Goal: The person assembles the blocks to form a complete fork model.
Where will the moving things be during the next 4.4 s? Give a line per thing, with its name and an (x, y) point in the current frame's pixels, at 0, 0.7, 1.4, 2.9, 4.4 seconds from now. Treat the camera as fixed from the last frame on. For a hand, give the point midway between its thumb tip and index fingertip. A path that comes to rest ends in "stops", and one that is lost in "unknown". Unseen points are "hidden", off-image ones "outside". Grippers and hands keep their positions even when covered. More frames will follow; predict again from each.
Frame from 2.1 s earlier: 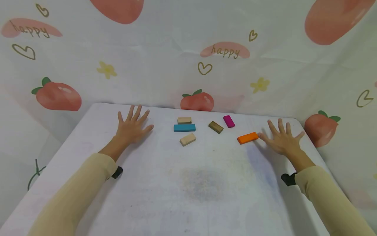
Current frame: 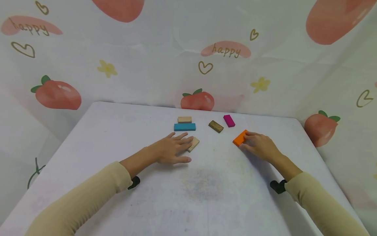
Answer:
light wooden block: (193, 144) (197, 148) (204, 155) hidden (209, 162)
long orange block: (241, 138) (231, 141) (220, 144) (208, 143) (208, 143)
left hand: (190, 152) (195, 159) (203, 168) unknown
right hand: (242, 142) (231, 145) (220, 148) (208, 146) (208, 146)

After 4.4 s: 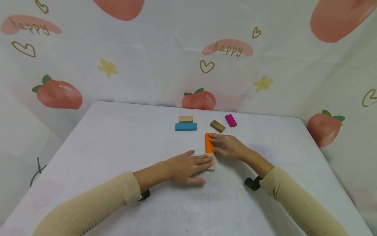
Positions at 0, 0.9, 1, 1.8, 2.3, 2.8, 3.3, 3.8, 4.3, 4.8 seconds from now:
long blue block: (186, 127) (186, 127) (186, 127) (192, 129) (196, 130) (204, 131) (208, 131) (210, 131) (212, 131) hidden
left hand: (208, 174) (202, 162) (197, 153) unknown
right hand: (209, 146) (208, 151) (207, 153) (207, 155) (207, 156) unknown

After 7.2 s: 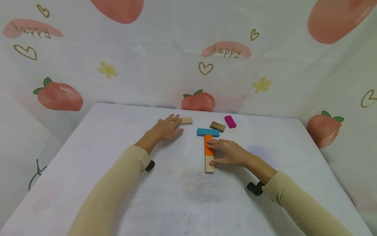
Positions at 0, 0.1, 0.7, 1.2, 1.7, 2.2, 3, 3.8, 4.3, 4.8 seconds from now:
light wooden block: (186, 121) (186, 121) (191, 123) (195, 123) hidden hidden hidden (198, 123) stops
left hand: (181, 125) (181, 125) (189, 131) (194, 131) unknown

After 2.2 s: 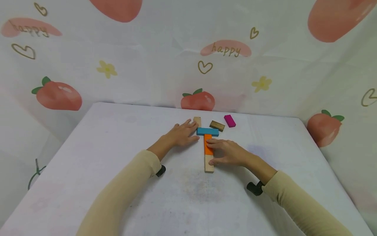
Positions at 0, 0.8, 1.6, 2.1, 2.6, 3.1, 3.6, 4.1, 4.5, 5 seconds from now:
dark brown wooden block: (217, 126) (217, 126) (217, 126) (217, 126) (216, 124) (213, 122) (212, 122) (209, 122) stops

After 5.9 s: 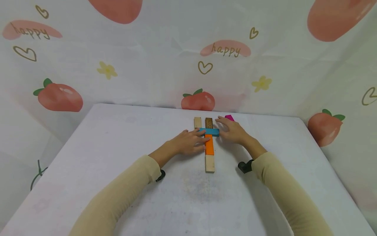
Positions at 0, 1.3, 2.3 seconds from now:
magenta block: (230, 119) (222, 122) hidden

